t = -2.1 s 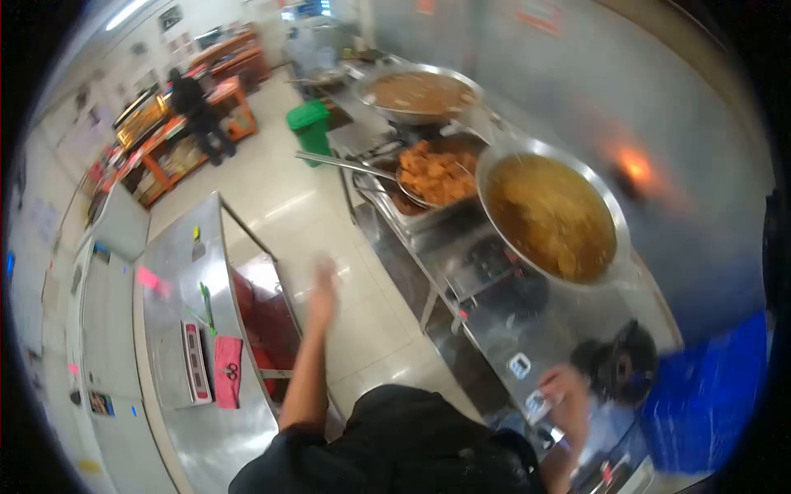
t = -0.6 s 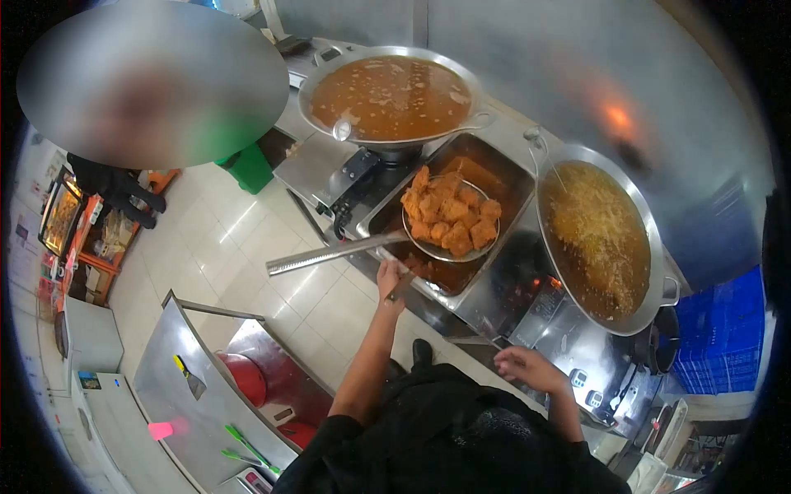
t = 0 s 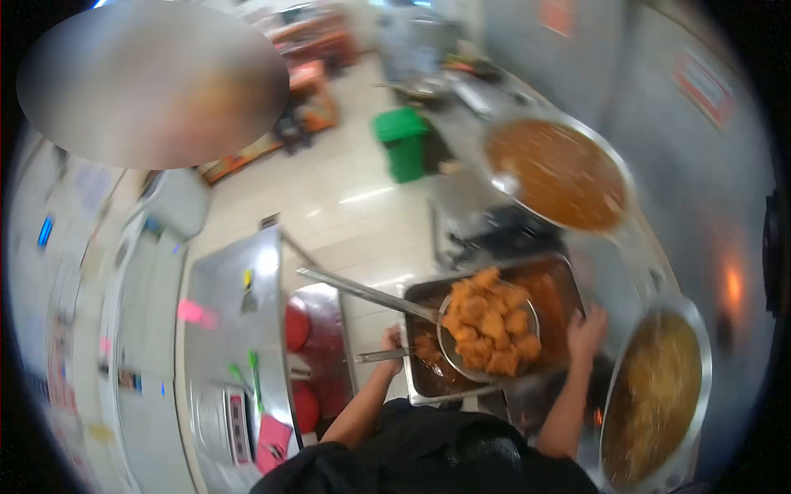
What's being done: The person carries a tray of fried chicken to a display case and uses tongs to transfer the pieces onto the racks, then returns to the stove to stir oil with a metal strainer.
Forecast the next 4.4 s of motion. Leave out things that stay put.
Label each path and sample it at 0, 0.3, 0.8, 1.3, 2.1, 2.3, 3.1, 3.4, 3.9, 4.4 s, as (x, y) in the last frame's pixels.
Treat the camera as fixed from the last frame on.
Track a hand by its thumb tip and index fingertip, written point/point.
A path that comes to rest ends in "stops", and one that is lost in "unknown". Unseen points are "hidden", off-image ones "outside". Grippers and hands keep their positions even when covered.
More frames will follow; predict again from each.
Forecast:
rectangular steel tray: (491, 329) (455, 339) (408, 341) (322, 290) (234, 254) (232, 256) (270, 258) (261, 254) (224, 229) (251, 197)
large long-handled metal strainer: (488, 330) (455, 343) (407, 342) (321, 288) (229, 253) (228, 255) (263, 256) (254, 252) (224, 235) (254, 211)
small skimmer with flat handle: (408, 352) (385, 353) (372, 328) (297, 295) (246, 302) (242, 302) (255, 309) (248, 308) (233, 300) (234, 292)
green-tipped tongs: (251, 383) (251, 383) (251, 383) (251, 383) (251, 383) (251, 383) (264, 370) (218, 358) (217, 301) (221, 303)
left hand: (391, 325)/(402, 324) (368, 328)/(385, 323) (365, 312)/(365, 310) (288, 276)/(291, 274) (227, 294)/(236, 290) (223, 296)/(232, 293) (269, 374)/(254, 379) (220, 345)/(223, 347) (213, 291)/(223, 296) (219, 292)/(232, 292)
right hand: (579, 310)/(592, 302) (570, 298)/(585, 301) (529, 309)/(521, 323) (461, 246)/(465, 264) (326, 185)/(334, 194) (327, 184)/(332, 193) (327, 183)/(331, 193) (321, 184)/(328, 192) (319, 186)/(330, 193) (315, 180)/(325, 189)

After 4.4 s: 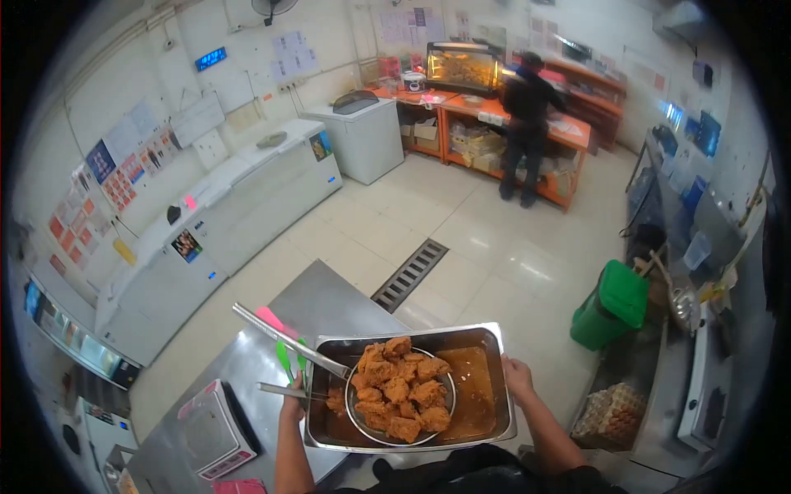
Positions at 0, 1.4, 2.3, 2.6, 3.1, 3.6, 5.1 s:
rectangular steel tray: (410, 388) (463, 161) (427, 106) (430, 100) (444, 95) (450, 100) (451, 102)
large long-handled metal strainer: (400, 396) (460, 157) (424, 102) (428, 96) (442, 90) (449, 96) (451, 98)
small skimmer with flat handle: (311, 396) (399, 168) (386, 106) (395, 98) (417, 88) (424, 94) (429, 86)
green-tipped tongs: (294, 368) (396, 139) (386, 88) (397, 81) (422, 71) (429, 79) (454, 78)
left hand: (298, 369)/(314, 373) (403, 134)/(407, 143) (391, 86)/(391, 92) (400, 80)/(400, 84) (424, 70)/(425, 74) (432, 77)/(431, 81) (443, 75)/(445, 75)
right hand: (504, 353)/(504, 367) (511, 132)/(510, 143) (461, 92)/(461, 100) (462, 90)/(461, 96) (474, 94)/(473, 99) (478, 98)/(477, 103) (450, 80)/(454, 79)

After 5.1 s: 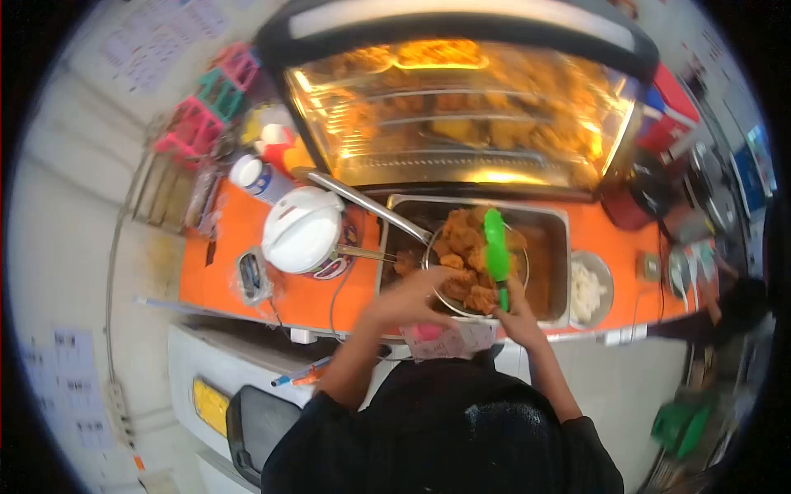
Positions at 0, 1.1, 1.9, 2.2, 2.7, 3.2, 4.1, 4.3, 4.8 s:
green-tipped tongs: (498, 257) (534, 309) (492, 238) (482, 235) (481, 250) (397, 157) (393, 166) (457, 215) (456, 252)
sliding glass display case door: (383, 117) (428, 125) (524, 117) stops
fried chicken piece: hidden (507, 245) (474, 232) (471, 226) (460, 207) (379, 121) hidden hidden hidden
left hand: (454, 320)/(456, 274) (394, 123)/(366, 107) (351, 325)/(355, 324) (361, 301)/(361, 299) (372, 295)/(366, 286) stops
right hand: (491, 303)/(501, 267) (537, 311)/(530, 318) (484, 221)/(484, 235) (473, 222)/(475, 231) (483, 254)/(478, 259) (392, 152)/(390, 161) (385, 169)/(399, 177) (453, 224)/(471, 215) (451, 267)/(473, 264)

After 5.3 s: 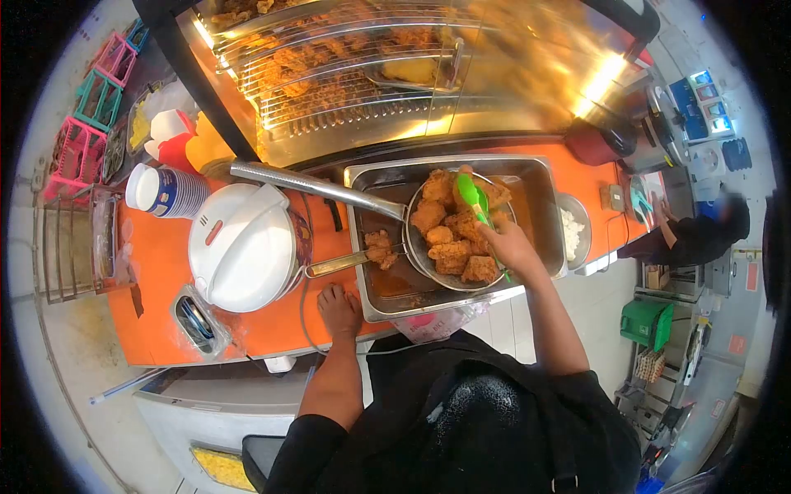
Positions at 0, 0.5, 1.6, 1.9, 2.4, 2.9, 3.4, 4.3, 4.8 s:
green-tipped tongs: (481, 216) (502, 215) (354, 119) (474, 212) (445, 208) (425, 151) (288, 41) (502, 270) (485, 257)
fried chicken piece: (493, 195) (480, 184) (340, 78) stops
fried chicken piece: (439, 188) (439, 188) (439, 188) (439, 188) (440, 184) (403, 109) hidden hidden hidden
right hand: (481, 221)/(493, 235) (499, 208)/(499, 226) (355, 103)/(343, 122) (474, 224)/(485, 213) (437, 225)/(459, 229) (428, 178)/(447, 165) (283, 52)/(312, 35) (501, 280)/(514, 291) (481, 264)/(492, 277)

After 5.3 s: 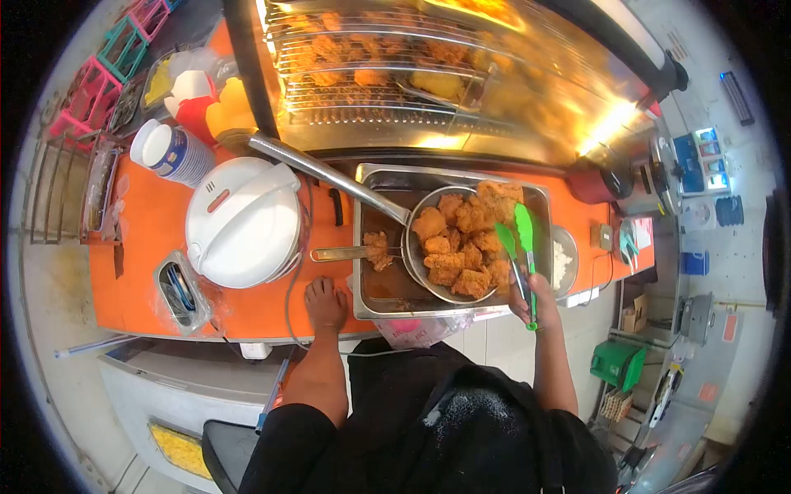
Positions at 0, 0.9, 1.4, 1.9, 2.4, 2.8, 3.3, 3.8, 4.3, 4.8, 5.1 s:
green-tipped tongs: (522, 259) (414, 44) (542, 265) (505, 276) (519, 274) (476, 198) (402, 54) (459, 154) (531, 293) (549, 289) (558, 279)
fried chicken piece: (498, 200) (421, 23) hidden hidden hidden hidden hidden hidden hidden hidden hidden
fried chicken piece: hidden hidden (495, 239) (506, 241) (529, 227) (460, 134) (390, 18) hidden hidden hidden hidden
fried chicken piece: hidden hidden hidden hidden hidden hidden hidden hidden (502, 269) (508, 262) (525, 237)
right hand: (537, 272)/(513, 279) (428, 28)/(404, 32) (546, 282)/(547, 284) (509, 264)/(500, 278) (512, 297)/(524, 293) (476, 229)/(485, 219) (396, 38)/(392, 54) (475, 161)/(458, 179) (537, 310)/(542, 302) (558, 296)/(560, 304) (570, 286)/(557, 293)

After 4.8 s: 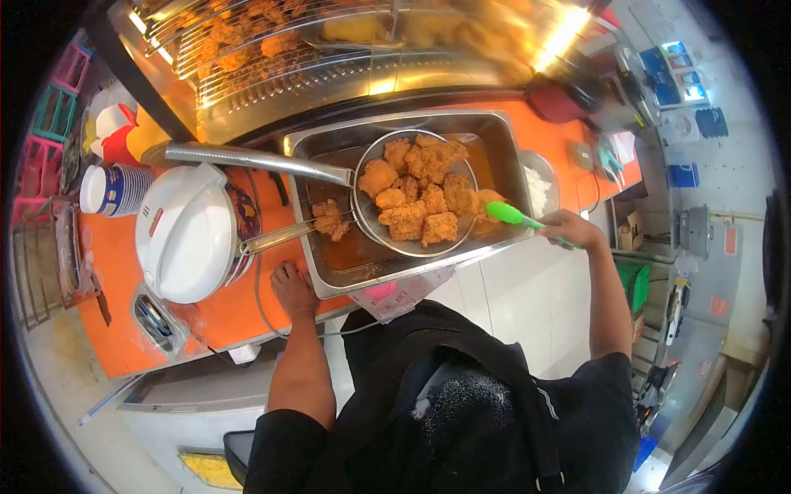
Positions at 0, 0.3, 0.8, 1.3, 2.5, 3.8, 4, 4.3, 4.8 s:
green-tipped tongs: (528, 222) (534, 210) (312, 80) (198, 61) (441, 211) (461, 189) (445, 204) (436, 212) (429, 208)
fried chicken piece: (473, 200) (484, 169) (252, 46) (181, 42) hidden hidden hidden hidden hidden
fried chicken piece: (404, 220) (404, 220) (404, 220) (404, 220) (402, 222) (407, 192) stops
right hand: (540, 229)/(544, 236) (549, 216)/(537, 226) (321, 73)/(318, 100) (189, 49)/(194, 73) (465, 217)/(470, 200) (474, 199)/(478, 206) (460, 220)/(479, 217) (444, 227)/(472, 234) (437, 225)/(462, 218)

